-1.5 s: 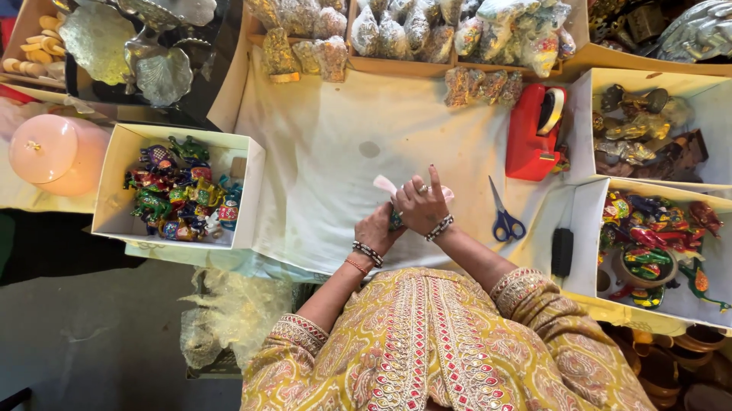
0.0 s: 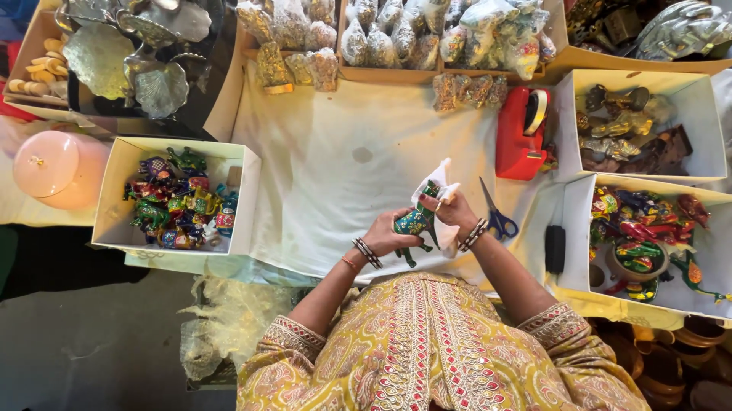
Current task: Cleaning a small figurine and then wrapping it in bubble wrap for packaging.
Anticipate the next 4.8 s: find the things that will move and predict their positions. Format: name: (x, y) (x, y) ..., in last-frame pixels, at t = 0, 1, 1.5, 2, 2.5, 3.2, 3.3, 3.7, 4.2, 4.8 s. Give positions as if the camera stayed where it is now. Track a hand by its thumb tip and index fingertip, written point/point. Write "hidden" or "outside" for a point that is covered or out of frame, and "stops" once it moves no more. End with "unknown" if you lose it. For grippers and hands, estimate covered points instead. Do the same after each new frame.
green painted camel figurine: (416, 220) (411, 221) (409, 209) (392, 189) (389, 209) (390, 174) (390, 175) (385, 177) (375, 181) (375, 181)
pale pink cloth: (438, 185) (434, 203) (447, 186) (389, 210) (409, 223) (454, 219) (455, 219) (455, 218) (450, 215) (496, 192)
left hand: (420, 243)/(421, 217) (396, 224)/(420, 226) (416, 226)/(413, 220) (404, 228)/(394, 211) (401, 230)/(397, 217) (385, 186)/(394, 161) (384, 188)/(392, 162) (387, 198)/(384, 165) (355, 222)/(323, 192) (359, 229)/(338, 209)
right hand: (420, 196)/(421, 196) (433, 194)/(412, 194) (435, 202)/(435, 198) (389, 228)/(394, 216) (426, 233)/(419, 226) (458, 236)/(461, 215) (458, 235)/(461, 213) (458, 230)/(461, 210) (456, 232)/(459, 211) (508, 201)/(518, 181)

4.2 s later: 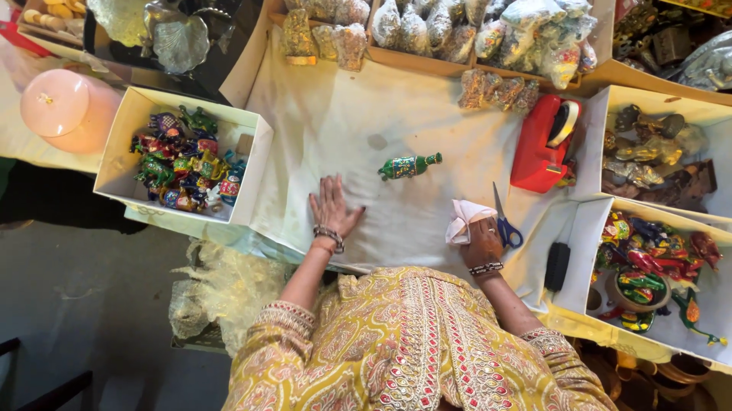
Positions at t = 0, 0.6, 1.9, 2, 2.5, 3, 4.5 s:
pale pink cloth: (467, 219) (525, 201) (479, 210) (512, 251) stops
clear bubble wrap sheet: hidden hidden hidden hidden hidden (302, 277) (329, 253)
left hand: (363, 209)/(336, 174) (367, 216)/(348, 193) (346, 222)/(339, 209) (319, 235)/(313, 227) (304, 305)/(275, 328) (296, 272)/(297, 276) (289, 277)/(292, 277)
right hand: (464, 235)/(470, 215) (523, 213)/(537, 193) (523, 199)/(531, 189) (532, 196)/(536, 190) (501, 202)/(498, 199) (431, 208)/(429, 207) (348, 246)/(352, 230)

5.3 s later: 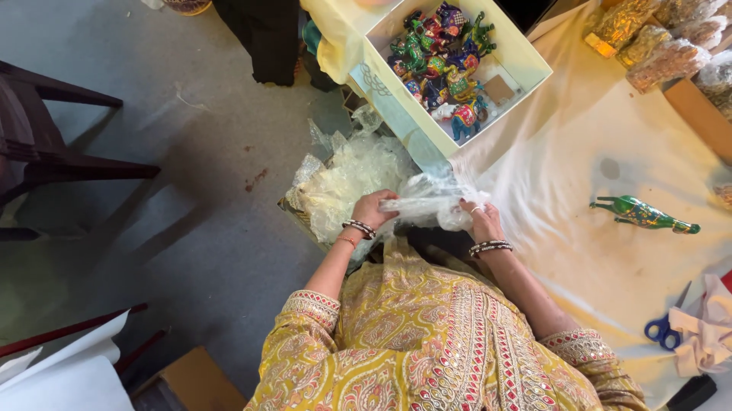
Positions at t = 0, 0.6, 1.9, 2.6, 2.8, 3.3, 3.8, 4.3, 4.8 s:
clear bubble wrap sheet: (435, 203) (432, 182) (463, 202) (468, 204) (465, 200) (467, 194) (473, 211) (464, 219) (497, 217)
left hand: (398, 217)/(397, 200) (397, 201)/(397, 181) (364, 170)/(363, 172) (434, 188)/(427, 187) (435, 184)/(429, 179) (413, 172)/(400, 176) (460, 230)/(466, 215) (446, 215)/(446, 195) (347, 207)/(335, 182)
right hand: (462, 203)/(459, 200) (495, 192)/(491, 189) (508, 214)/(507, 209) (517, 214)/(513, 214) (519, 210)/(517, 211) (529, 204)/(531, 204) (522, 195)/(523, 190) (490, 232)/(486, 217) (533, 228)/(535, 218)

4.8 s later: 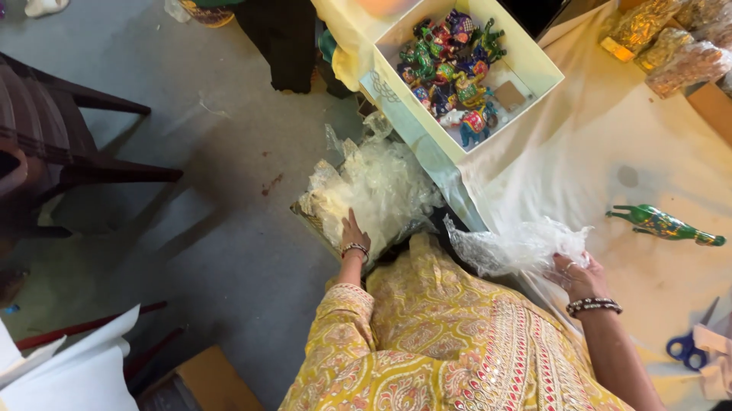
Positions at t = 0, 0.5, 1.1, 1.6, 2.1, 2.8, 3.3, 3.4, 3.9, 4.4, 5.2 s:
pale pink cloth: (717, 360) (717, 360) (717, 360) (717, 360) (717, 360) outside outside stops
clear bubble wrap sheet: (520, 245) (516, 252) (559, 258) (536, 272) (541, 276) (551, 227) (573, 272) (574, 271) (591, 265) (570, 268) (555, 273)
left hand: (366, 232)/(354, 208) (369, 252)/(361, 230) (360, 217)/(350, 211) (511, 223)/(517, 222) (516, 233)/(514, 237) (554, 254)/(549, 247) (517, 295)/(529, 292) (510, 286)/(522, 290) (539, 275)/(540, 272) (526, 270)/(539, 242) (534, 291)/(553, 260)
right hand: (560, 258)/(562, 247) (556, 267)/(556, 259) (612, 286)/(608, 278) (598, 303)/(598, 273) (603, 308)/(610, 292) (645, 317)/(670, 314) (610, 299)/(610, 293) (616, 303)/(619, 300) (592, 286)/(610, 276) (559, 317)/(542, 305) (605, 248)/(614, 230)

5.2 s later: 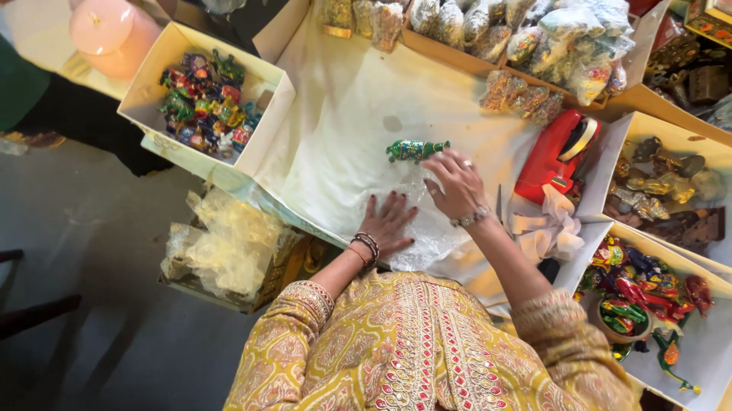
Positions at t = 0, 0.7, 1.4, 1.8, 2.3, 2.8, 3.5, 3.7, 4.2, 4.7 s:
green painted camel figurine: (412, 151) (504, 144) (532, 166) stops
clear bubble wrap sheet: (421, 217) (437, 211) (420, 191) (433, 196) (441, 201) (436, 200) (418, 182) (413, 173) (411, 180) (411, 180)
left hand: (412, 241)/(415, 207) (412, 247)/(418, 213) (406, 220)/(408, 192) (383, 177)/(386, 164) (400, 179)/(401, 184) (372, 142)/(374, 138) (412, 213)/(410, 171) (403, 199)/(397, 165) (400, 197)/(400, 157) (405, 199)/(402, 159)
right hand: (428, 181)/(425, 164) (500, 164)/(521, 145) (426, 196)/(434, 184) (410, 232)/(419, 203) (416, 231)/(422, 204) (419, 231)/(424, 205) (424, 219)/(436, 196) (406, 223)/(413, 196) (432, 235)/(441, 210) (422, 213)/(438, 189)

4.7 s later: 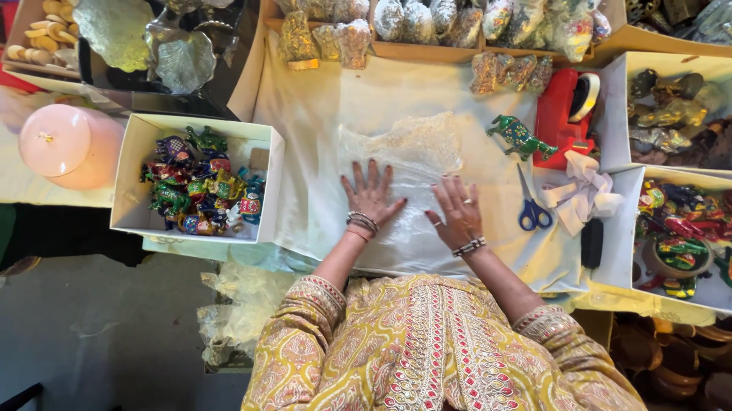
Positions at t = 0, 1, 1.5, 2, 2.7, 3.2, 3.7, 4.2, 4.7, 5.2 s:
green painted camel figurine: (518, 137) (518, 137) (518, 137) (518, 137) (518, 137) (518, 137) (512, 129) (512, 137) (401, 177) (402, 180)
left hand: (406, 202)/(391, 165) (379, 162)/(382, 139) (376, 146)/(375, 145) (366, 121)/(361, 108) (410, 199)/(407, 170) (413, 217)/(408, 181) (415, 218)/(409, 180) (414, 218)/(408, 180) (413, 221)/(379, 169) (409, 215)/(389, 171)
right hand: (426, 211)/(434, 184) (411, 222)/(413, 192) (413, 221)/(414, 193) (413, 222)/(414, 193) (414, 219)/(413, 190) (437, 200)/(444, 171) (515, 137)/(532, 122) (508, 149)/(524, 136) (413, 189)/(411, 169) (412, 195)/(408, 177)

